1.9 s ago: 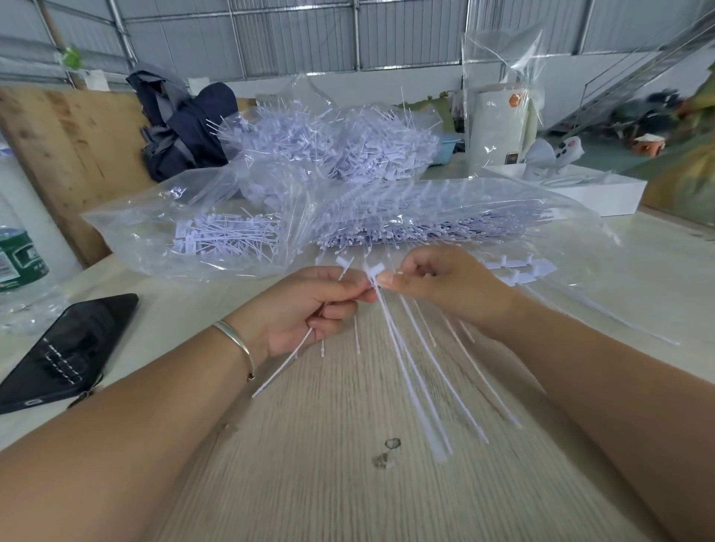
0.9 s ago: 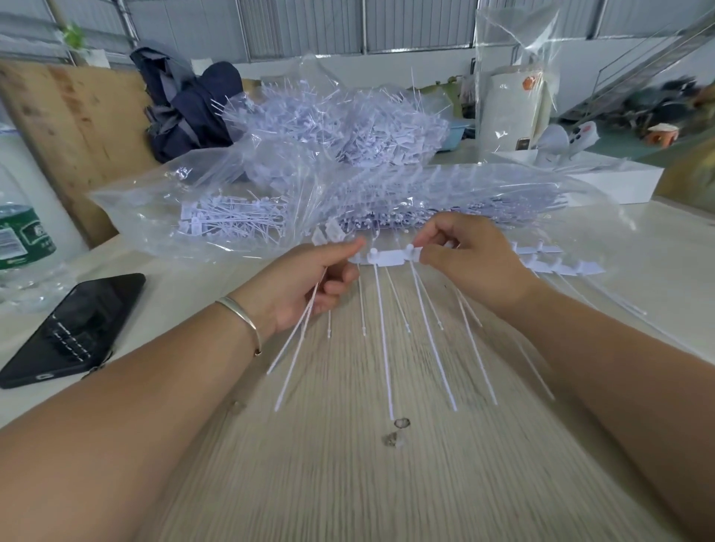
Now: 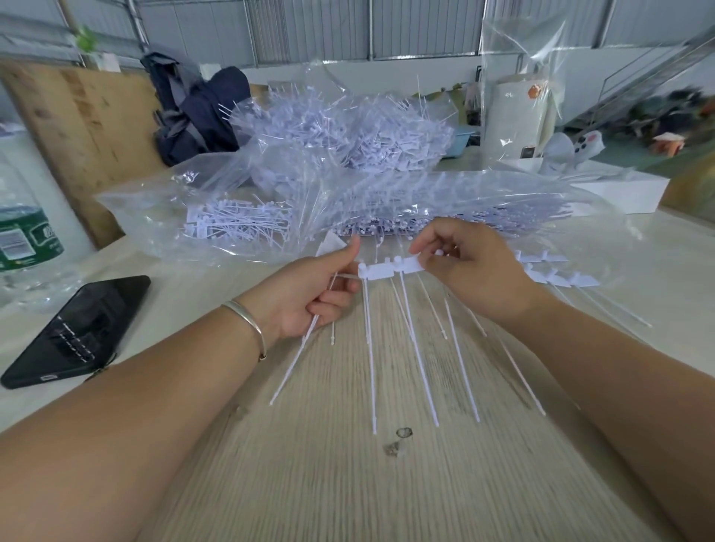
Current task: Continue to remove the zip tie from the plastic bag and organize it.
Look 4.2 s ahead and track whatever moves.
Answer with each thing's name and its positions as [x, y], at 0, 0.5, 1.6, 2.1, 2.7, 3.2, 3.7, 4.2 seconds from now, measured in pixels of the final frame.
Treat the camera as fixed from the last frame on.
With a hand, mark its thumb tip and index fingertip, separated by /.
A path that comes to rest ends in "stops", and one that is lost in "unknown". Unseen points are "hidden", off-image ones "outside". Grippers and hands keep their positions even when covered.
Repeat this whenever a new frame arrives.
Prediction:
strip of white zip ties: [416, 274] [418, 272] [419, 277] [425, 290] [428, 286] [424, 283] [412, 273] [408, 268]
left hand: [364, 240]/[356, 270] [367, 261]/[358, 269] [387, 248]/[385, 268] [386, 267]/[373, 270] [383, 279]/[369, 274] [360, 277]/[339, 262] [374, 251]/[357, 270] [369, 259]/[349, 265]
right hand: [426, 253]/[413, 254] [409, 255]/[443, 269] [399, 254]/[429, 277] [400, 265]/[428, 270] [424, 256]/[434, 270] [451, 255]/[433, 266] [428, 259]/[418, 257] [413, 248]/[438, 273]

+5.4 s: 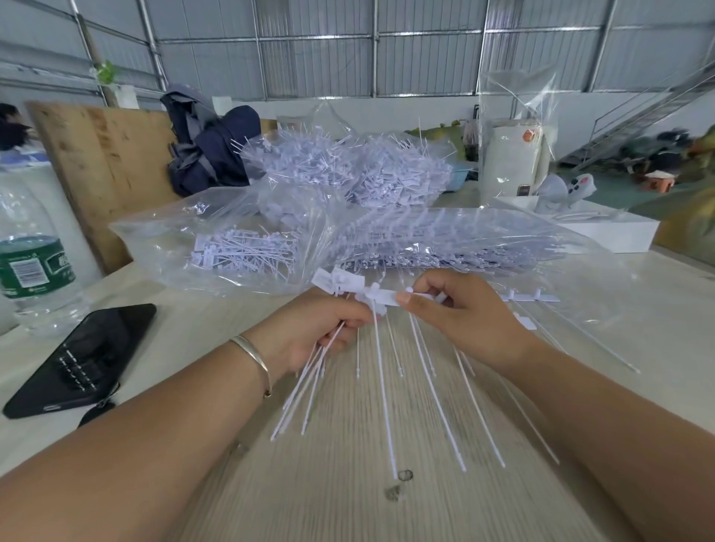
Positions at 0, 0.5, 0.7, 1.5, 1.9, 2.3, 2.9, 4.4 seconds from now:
strip of white zip ties: [411, 311] [411, 316] [412, 315] [409, 296] [410, 302] [410, 301] [409, 310] [417, 296]
bunch of loose white zip ties: [320, 344] [323, 354] [321, 354] [318, 339] [337, 346] [339, 334] [326, 337] [331, 336]
left hand: [377, 320]/[372, 309] [378, 314]/[375, 324] [366, 307]/[368, 304] [371, 287]/[352, 293] [394, 295]/[389, 303] [379, 280]/[374, 290] [365, 268]/[355, 296] [386, 291]/[378, 305]
right hand: [397, 292]/[419, 311] [422, 309]/[407, 310] [425, 310]/[410, 309] [407, 286]/[424, 303] [400, 289]/[401, 318] [397, 293]/[404, 307] [417, 300]/[405, 304] [412, 272]/[421, 305]

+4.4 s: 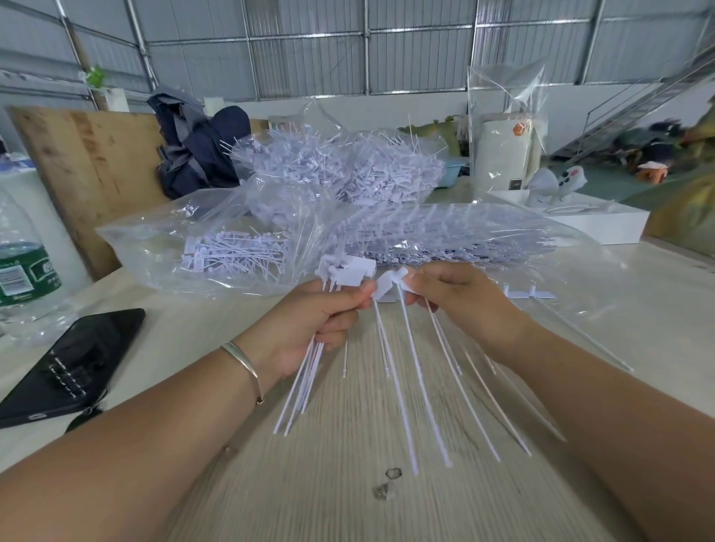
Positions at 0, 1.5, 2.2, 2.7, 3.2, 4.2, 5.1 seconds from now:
strip of white zip ties: [404, 293] [409, 303] [404, 306] [399, 294] [389, 302] [402, 307] [392, 295]
left hand: [373, 288]/[366, 303] [360, 284]/[351, 296] [382, 297]/[363, 304] [371, 289]/[356, 294] [365, 269]/[358, 288] [360, 283]/[359, 295] [377, 280]/[367, 298]
right hand: [399, 269]/[409, 302] [419, 284]/[415, 286] [404, 287]/[409, 285] [394, 275]/[418, 291] [381, 289]/[400, 306] [418, 291]/[407, 303] [388, 287]/[379, 299]

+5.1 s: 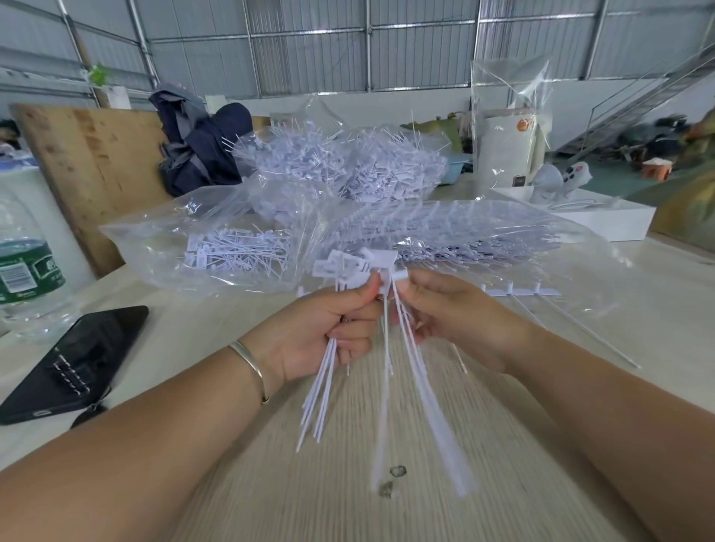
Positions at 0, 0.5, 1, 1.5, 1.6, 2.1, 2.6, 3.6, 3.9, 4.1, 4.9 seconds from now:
strip of white zip ties: [395, 293] [395, 307] [391, 313] [390, 306] [390, 304] [394, 282] [387, 297] [394, 309] [396, 322] hidden hidden
bunch of loose white zip ties: [333, 333] [325, 335] [322, 335] [319, 335] [321, 333] [325, 328] [320, 333] [324, 335] [325, 342] [337, 336] [319, 341]
left hand: [380, 277]/[370, 295] [374, 281]/[365, 306] [388, 285]/[353, 306] [382, 289]/[357, 307] [378, 287]/[353, 301] [380, 277]/[359, 291] [385, 287]/[370, 292] [380, 286]/[373, 301] [379, 305]/[365, 318] [377, 333]/[367, 342] [377, 282]/[347, 315]
right hand: [392, 285]/[382, 297] [390, 287]/[402, 305] [387, 301]/[410, 312] [392, 291]/[417, 311] [394, 288]/[411, 310] [406, 260]/[392, 269] [391, 276]/[407, 298] [390, 298]/[393, 311] [399, 313]/[411, 336] [398, 336]/[394, 355] [481, 365]/[457, 352]

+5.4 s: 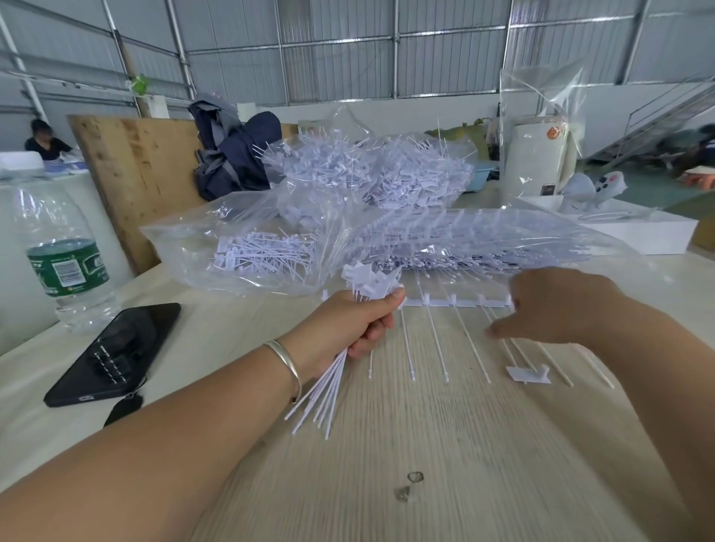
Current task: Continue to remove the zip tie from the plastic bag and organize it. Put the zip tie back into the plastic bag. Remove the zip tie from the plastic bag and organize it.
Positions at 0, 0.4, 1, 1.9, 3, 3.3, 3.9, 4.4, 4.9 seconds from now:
bunch of loose white zip ties: [344, 344] [350, 344] [385, 334] [309, 274] [281, 237] [273, 248] stops
strip of white zip ties: [454, 304] [454, 304] [454, 304] [454, 304] [449, 301] [454, 304] [449, 388] [490, 362] [490, 343]
single white zip tie: [527, 372] [531, 381] [488, 397] hidden hidden hidden hidden hidden hidden
left hand: [406, 289]/[387, 322] [412, 295]/[393, 327] [444, 286]/[423, 313] [330, 227]/[333, 245] [293, 226]/[292, 223] [303, 227]/[311, 226] [387, 276]/[401, 279] [383, 308]/[399, 311] [373, 321]/[377, 330]
right hand: [489, 332]/[525, 330] [542, 381]/[539, 382] [513, 390]/[505, 387] [452, 269]/[445, 278] [419, 301]/[410, 277] [432, 308]/[426, 284] [436, 416]/[405, 379] [432, 361]/[428, 346] [450, 322]/[451, 325]

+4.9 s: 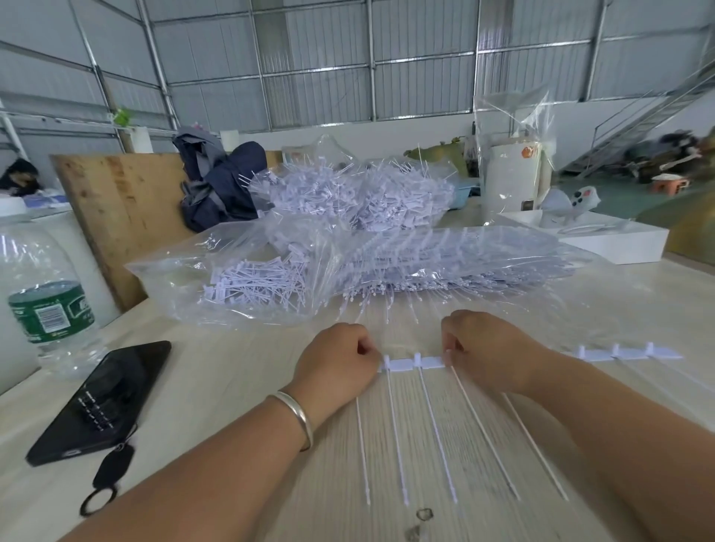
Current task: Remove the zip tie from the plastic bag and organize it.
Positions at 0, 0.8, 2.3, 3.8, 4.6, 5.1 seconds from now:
strip of white zip ties: [486, 363] [473, 329] [476, 345] [473, 348] [483, 356] [474, 355]
left hand: [369, 348]/[373, 357] [379, 313]/[376, 319] [400, 321]/[377, 332] [389, 302]/[391, 326] [365, 317]/[369, 324] [383, 324]/[380, 334]
right hand: [446, 344]/[447, 347] [429, 302]/[452, 325] [416, 324]/[422, 329] [413, 317]/[433, 338] [418, 331]/[436, 343] [410, 330]/[439, 351]

